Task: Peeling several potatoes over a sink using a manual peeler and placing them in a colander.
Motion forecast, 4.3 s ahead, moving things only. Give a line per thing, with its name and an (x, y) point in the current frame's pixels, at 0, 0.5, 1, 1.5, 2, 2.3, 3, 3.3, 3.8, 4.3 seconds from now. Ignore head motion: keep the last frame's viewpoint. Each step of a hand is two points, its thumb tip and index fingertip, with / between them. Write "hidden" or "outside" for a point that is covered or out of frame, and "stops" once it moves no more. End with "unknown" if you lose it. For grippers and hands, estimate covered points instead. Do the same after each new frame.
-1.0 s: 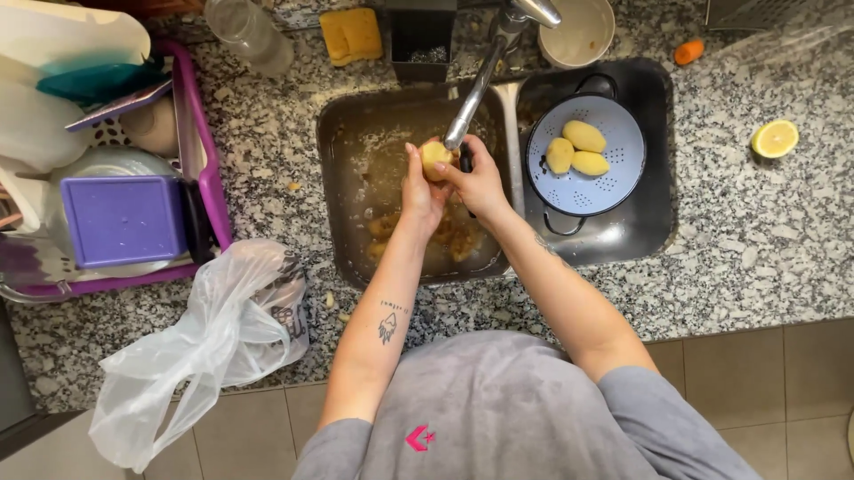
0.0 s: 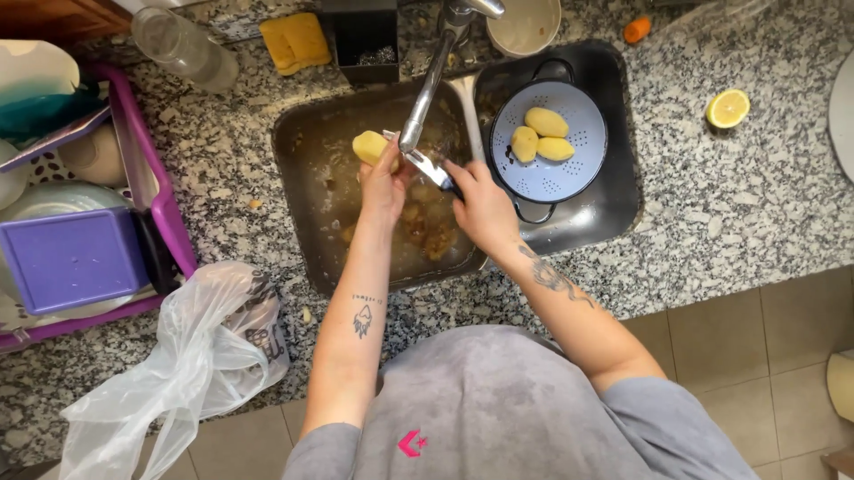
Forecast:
black-handled knife: (424, 164) (457, 178) (577, 118) (541, 92) (565, 119) (506, 170) (401, 194) (405, 189) (461, 129) (424, 171)
peeled potato: (371, 148) (437, 154) (543, 156) (539, 162) (534, 168) stops
peeled potato: (524, 144) (524, 144) (524, 144) (520, 132) (516, 147) (464, 168) (390, 193) (390, 194) (393, 160) (387, 168)
left hand: (398, 135)/(390, 138) (418, 136)/(429, 155) (440, 120)/(433, 119) (440, 149)/(440, 142) (473, 180)/(473, 163) (430, 145)/(466, 146) (369, 163)/(401, 178) (375, 158)/(405, 178) (372, 134)/(404, 151) (410, 171)/(385, 142)
right hand: (458, 196)/(447, 167) (434, 160)/(440, 159) (548, 146)/(562, 159) (513, 151)/(539, 126) (517, 154)/(540, 143) (473, 176)/(501, 167) (435, 213)/(432, 181) (439, 206)/(433, 178) (477, 161)/(476, 145) (440, 185)/(434, 160)

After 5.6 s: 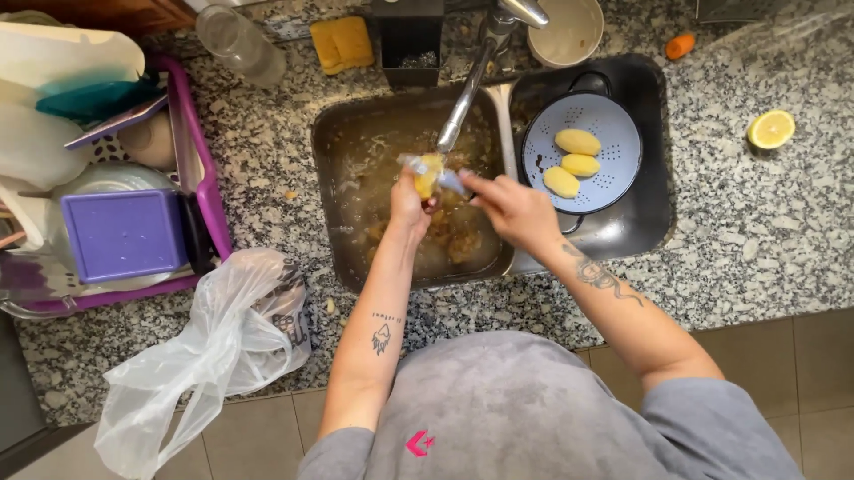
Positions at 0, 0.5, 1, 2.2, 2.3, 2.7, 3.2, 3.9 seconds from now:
black-handled knife: (443, 177) (449, 165) (501, 176) (615, 111) (579, 93) (522, 34) (553, 276) (506, 345)
peeled potato: (427, 175) (432, 176) (437, 169) (559, 155) stops
chrome faucet handle: (524, 11) (524, 11) (524, 11) hidden hidden (511, 28) (538, 42) hidden
left hand: (408, 157)/(432, 168) (404, 156)/(445, 167) (434, 141)/(443, 143) (435, 168)/(434, 161) (412, 175)/(409, 167) (379, 222)/(378, 217) (403, 265)/(397, 241) (337, 332)/(321, 327)
right hand: (476, 193)/(465, 173) (476, 178)/(463, 159) (511, 203)/(498, 207) (584, 141)/(605, 143) (568, 113)/(585, 110) (538, 57)/(535, 8) (542, 281)/(555, 261) (506, 353)/(507, 337)

